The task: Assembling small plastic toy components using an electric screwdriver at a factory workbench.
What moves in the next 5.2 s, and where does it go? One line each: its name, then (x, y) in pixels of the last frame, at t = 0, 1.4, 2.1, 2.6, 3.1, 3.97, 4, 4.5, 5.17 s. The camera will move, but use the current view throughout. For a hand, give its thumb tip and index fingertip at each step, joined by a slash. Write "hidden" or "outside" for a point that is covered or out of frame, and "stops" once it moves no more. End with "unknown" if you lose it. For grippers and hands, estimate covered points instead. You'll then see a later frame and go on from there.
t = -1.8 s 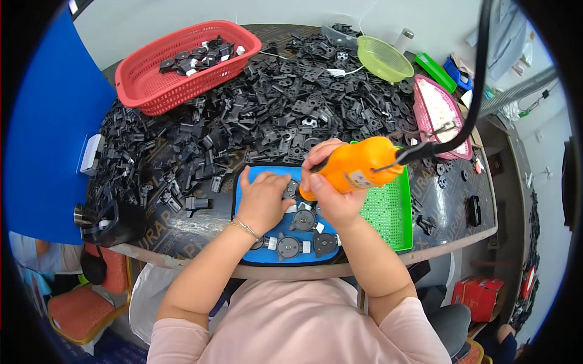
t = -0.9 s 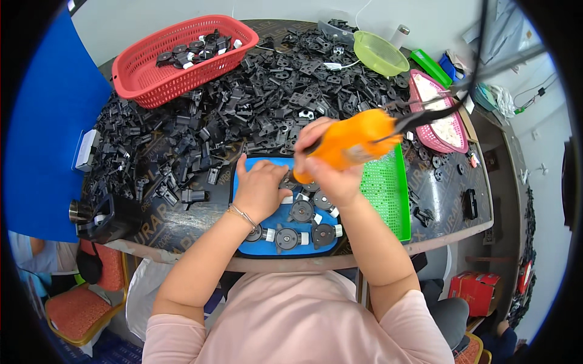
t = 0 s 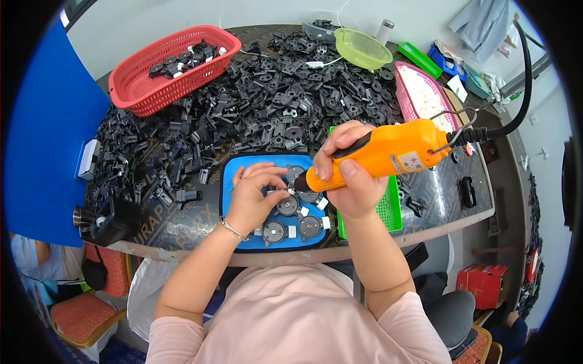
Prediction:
orange electric screwdriver: (378, 155) (349, 172) (384, 163) (405, 161) (412, 165) (334, 168) (333, 168) (405, 157) (402, 163)
left hand: (285, 196)/(282, 190) (289, 218)/(288, 197) (290, 219)/(289, 199) (291, 221)/(292, 199) (291, 223)/(292, 199) (293, 219)/(295, 199) (293, 219)/(295, 199) (292, 224)/(294, 200) unknown
right hand: (344, 164)/(342, 138) (304, 189)/(310, 171) (344, 182)/(345, 157) (380, 162)/(385, 149) (383, 165)/(389, 150) (290, 186)/(295, 172) (290, 186)/(294, 172) (374, 163)/(379, 146) (375, 167)/(381, 154)

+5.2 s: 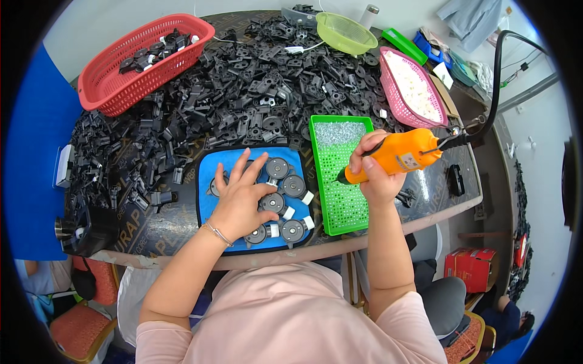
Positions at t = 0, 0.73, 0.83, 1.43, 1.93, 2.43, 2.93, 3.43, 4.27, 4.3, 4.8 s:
orange electric screwdriver: (392, 156) (358, 172) (336, 172) (320, 171) (400, 167) (396, 165) (339, 215) (317, 218) (408, 167) (407, 168) (399, 169)
right hand: (362, 160)/(368, 145) (308, 192)/(312, 163) (278, 196)/(282, 171) (272, 198)/(275, 177) (374, 170)/(379, 153) (369, 169)/(374, 154) (294, 242)/(293, 211) (265, 245)/(266, 221) (383, 171)/(386, 151) (382, 172)/(386, 153) (373, 173)/(378, 156)

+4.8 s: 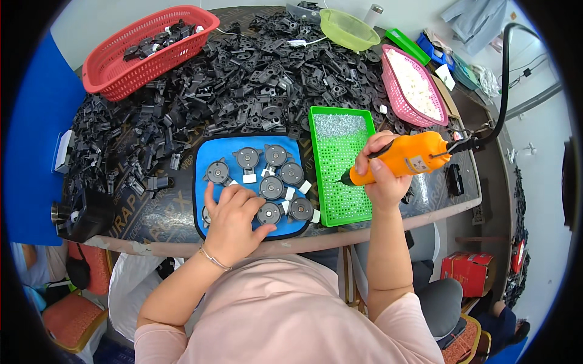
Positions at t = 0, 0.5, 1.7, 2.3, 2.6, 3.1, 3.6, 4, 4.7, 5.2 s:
orange electric screwdriver: (398, 158) (400, 159) (314, 176) (402, 171) (399, 170) (400, 174) (400, 172) (413, 179) (330, 198) (411, 158)
right hand: (371, 162)/(376, 146) (375, 161)/(379, 146) (261, 202)/(264, 181) (375, 178)/(377, 159) (370, 177)/(373, 158) (370, 177)/(376, 163) (374, 177)/(377, 161) (398, 183)/(392, 164) (277, 226)/(278, 205) (394, 168)/(391, 148)

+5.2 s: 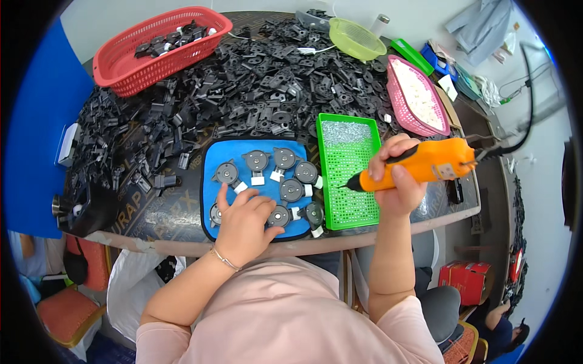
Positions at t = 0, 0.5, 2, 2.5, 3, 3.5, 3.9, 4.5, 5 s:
orange electric screwdriver: (415, 165) (407, 170) (255, 112) (272, 109) (407, 152) (404, 152) (411, 150) (308, 153) (271, 153)
black plastic disc assembly with white tab: (227, 174) (227, 174) (231, 175) (229, 175) (253, 201) (257, 201) (258, 201) (261, 203) (251, 207)
left hand: (279, 232)/(274, 206) (278, 232)/(273, 207) (239, 187)/(226, 168) (236, 187)/(227, 166) (257, 216)/(255, 190) (261, 215)/(259, 190) (262, 216)/(260, 190) (265, 214)/(262, 193) (259, 215)/(254, 188)
right hand: (400, 173)/(397, 155) (382, 175)/(384, 158) (217, 133)/(220, 117) (234, 131)/(233, 111) (380, 152)/(386, 137) (379, 151)/(386, 138) (386, 147)/(392, 134) (258, 174)/(264, 154) (243, 179)/(242, 151)

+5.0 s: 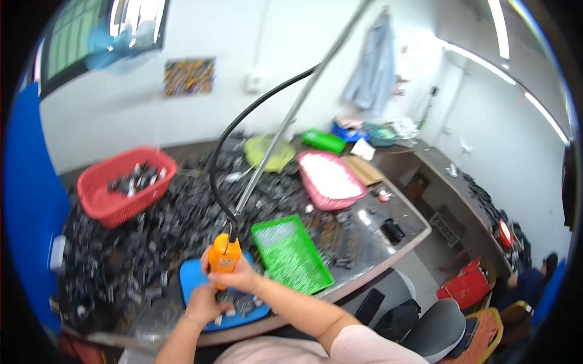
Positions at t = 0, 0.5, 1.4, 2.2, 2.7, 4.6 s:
orange electric screwdriver: (223, 259) (310, 239) (353, 243) (323, 237) (318, 237) (318, 233)
black plastic disc assembly with white tab: (225, 303) (226, 291) (226, 293) stops
right hand: (210, 278)/(205, 261) (295, 247)/(292, 233) (342, 246)/(345, 231) (304, 243)/(310, 227) (298, 241)/(302, 230) (304, 238)/(304, 225)

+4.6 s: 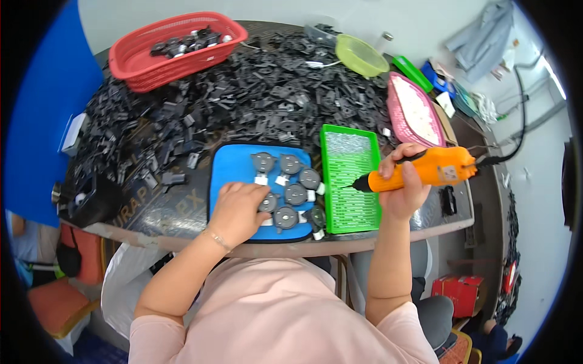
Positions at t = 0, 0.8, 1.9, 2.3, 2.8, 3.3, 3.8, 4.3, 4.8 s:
orange electric screwdriver: (419, 170) (409, 183) (290, 176) (310, 170) (336, 184) (337, 195) (336, 198) (333, 196) (300, 171)
black plastic disc assembly with white tab: hidden (228, 216) (245, 214) (244, 214) (238, 222) (238, 222) (238, 222) (238, 222) (242, 214)
left hand: (266, 219)/(269, 192) (246, 235)/(226, 189) (253, 228)/(241, 205) (253, 228)/(240, 204) (253, 219)/(250, 211) (251, 218)/(249, 214) (253, 219)/(248, 216) (253, 222)/(247, 214) (252, 228)/(238, 202)
right hand: (402, 168)/(405, 152) (387, 179)/(394, 168) (245, 193)/(250, 173) (273, 184)/(276, 162) (328, 195)/(318, 167) (330, 206)/(320, 174) (330, 208)/(319, 176) (313, 210)/(307, 179) (256, 187)/(261, 168)

